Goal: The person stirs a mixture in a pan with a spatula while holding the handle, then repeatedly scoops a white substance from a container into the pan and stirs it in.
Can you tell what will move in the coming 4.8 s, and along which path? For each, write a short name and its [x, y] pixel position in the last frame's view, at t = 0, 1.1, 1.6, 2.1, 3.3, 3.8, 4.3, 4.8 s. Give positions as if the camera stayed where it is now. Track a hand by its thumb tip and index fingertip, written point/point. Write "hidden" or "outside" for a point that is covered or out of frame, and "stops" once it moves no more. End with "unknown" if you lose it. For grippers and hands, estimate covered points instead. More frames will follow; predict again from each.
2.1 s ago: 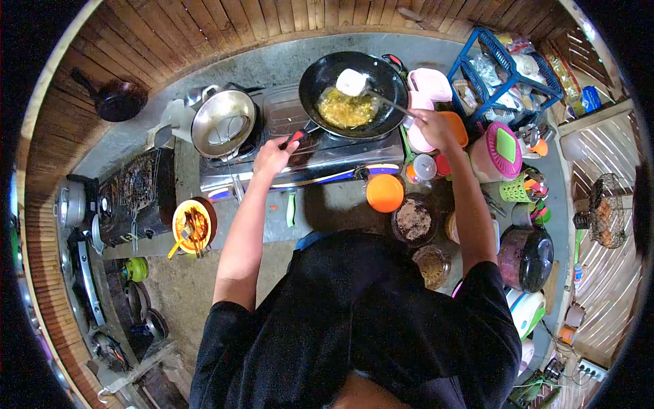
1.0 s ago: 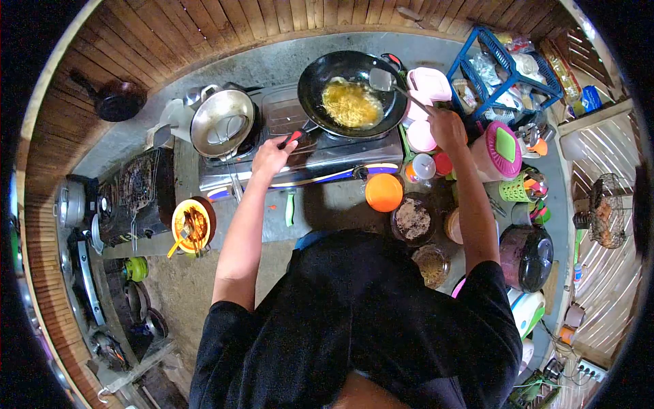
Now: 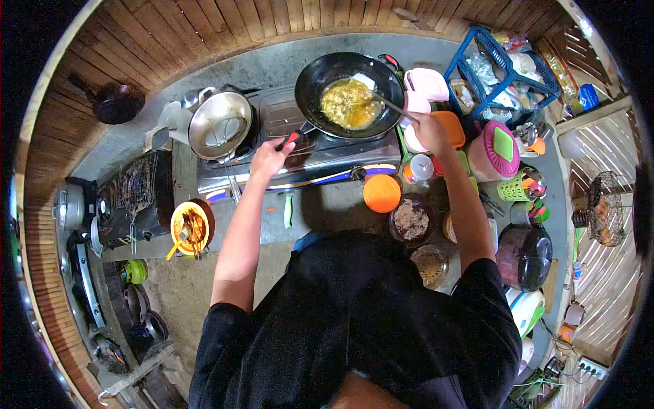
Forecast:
metal spatula with dark handle: [380, 98] [365, 120] [386, 87] [362, 92] [396, 94] [369, 98] [378, 114] [385, 90]
right hand: [412, 120]/[408, 110] [409, 131]/[403, 124] [413, 111]/[410, 100] [404, 117]/[399, 107] [429, 117]/[426, 110] [413, 120]/[409, 111] [400, 134]/[399, 135] [407, 121]/[405, 114]

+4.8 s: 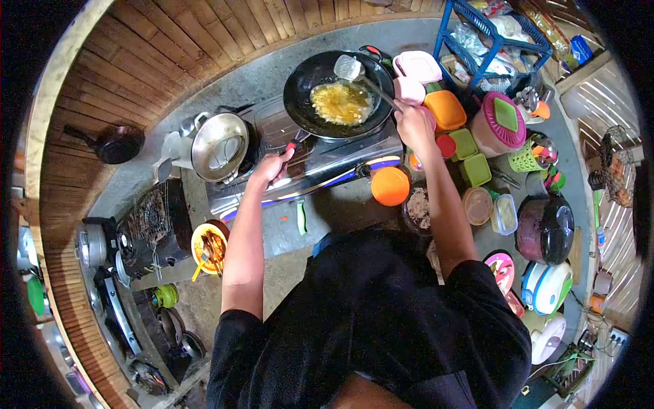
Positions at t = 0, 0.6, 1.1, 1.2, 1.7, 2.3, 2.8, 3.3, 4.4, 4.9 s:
metal spatula with dark handle: [369, 83] [347, 104] [380, 93] [378, 105] [363, 88] [344, 106] [385, 90] [351, 97] [379, 81] [358, 114]
right hand: [398, 110]/[394, 103] [383, 116]/[380, 109] [415, 110]/[414, 110] [411, 117]/[410, 116] [399, 108]/[394, 101] [383, 113]/[378, 106] [423, 105]/[420, 101] [396, 114]/[389, 106] [410, 102]/[404, 91] [396, 123]/[391, 116]

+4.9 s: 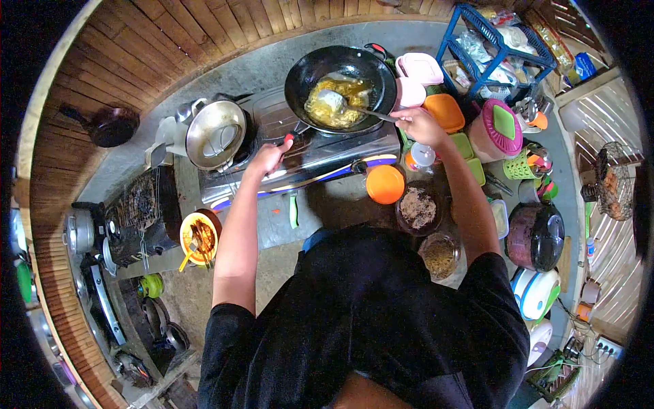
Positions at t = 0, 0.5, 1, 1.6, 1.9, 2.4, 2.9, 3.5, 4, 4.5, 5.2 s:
metal spatula with dark handle: [360, 109] [374, 79] [356, 103] [345, 118] [356, 86] [358, 111] [372, 85] [343, 102] [369, 113] [353, 92] [342, 106]
left hand: [291, 136]/[277, 159] [292, 137]/[277, 159] [291, 138]/[278, 160] [292, 141]/[278, 147] [288, 138]/[274, 145] [280, 133]/[269, 141] [278, 132]/[267, 133] [268, 141]/[266, 126] [267, 145]/[272, 129] stops
right hand: [397, 122]/[392, 114] [403, 99]/[397, 85] [406, 120]/[395, 108] [381, 141]/[372, 127] [386, 117]/[383, 109] [379, 125]/[378, 120] [397, 122]/[396, 109] [371, 131]/[372, 123] [402, 134]/[404, 124] [382, 121]/[383, 117] [375, 126]/[374, 120]

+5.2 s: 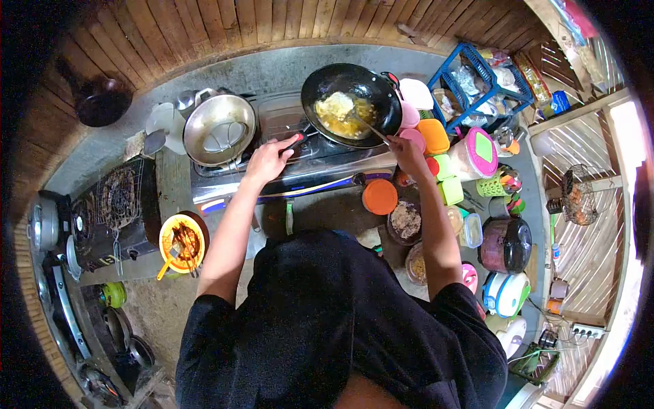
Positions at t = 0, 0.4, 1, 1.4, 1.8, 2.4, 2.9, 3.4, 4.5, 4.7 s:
metal spatula with dark handle: [361, 121] [393, 108] [381, 106] [387, 125] [375, 114] [370, 137] [397, 108] [362, 113] [388, 105] [389, 111]
right hand: [390, 142]/[387, 137] [412, 141]/[410, 132] [409, 140]/[404, 129] [411, 146]/[407, 140] [403, 140]/[400, 134] [404, 148]/[398, 144] [413, 134]/[413, 125] [394, 139]/[390, 135] [408, 136]/[405, 128] [405, 137]/[403, 129]

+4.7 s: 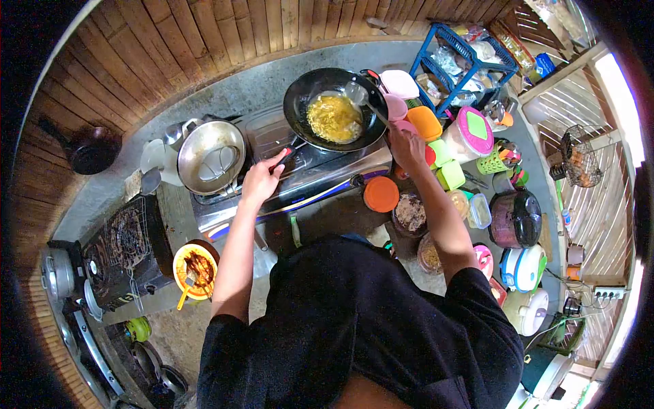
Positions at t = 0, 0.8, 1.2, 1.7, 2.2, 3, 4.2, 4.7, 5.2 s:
metal spatula with dark handle: [373, 108] [380, 110] [350, 134] [382, 115] [351, 119] [346, 116] [374, 103] [344, 117] [379, 118]
right hand: [394, 132]/[390, 124] [407, 134]/[402, 126] [386, 145]/[380, 143] [413, 134]/[407, 126] [390, 137]/[384, 133] [382, 134]/[378, 129] [396, 125]/[391, 119] [380, 135]/[375, 130] [410, 138]/[406, 129]

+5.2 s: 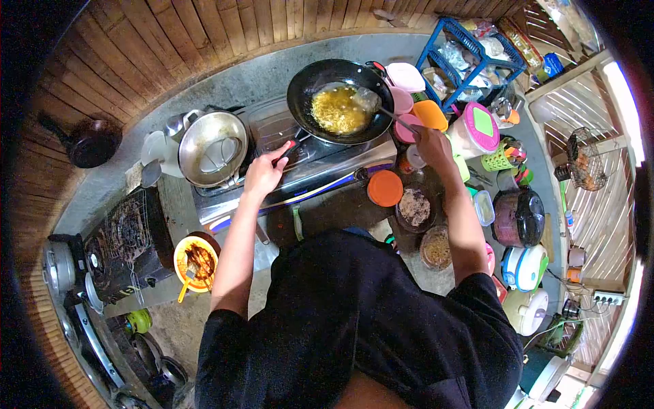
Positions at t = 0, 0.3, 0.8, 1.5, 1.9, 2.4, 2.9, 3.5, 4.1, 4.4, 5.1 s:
metal spatula with dark handle: [385, 111] [360, 130] [383, 100] [372, 102] [378, 125] [378, 97] [357, 124] [379, 116] [377, 97] [380, 116] [385, 94]
right hand: [416, 133]/[412, 124] [397, 139]/[391, 135] [404, 124]/[401, 117] [403, 126]/[400, 120] [409, 136]/[407, 132] [405, 124]/[402, 117] [383, 139]/[381, 131] [399, 140]/[398, 131] [401, 133]/[398, 119] [399, 139]/[399, 130] [404, 125]/[402, 114]

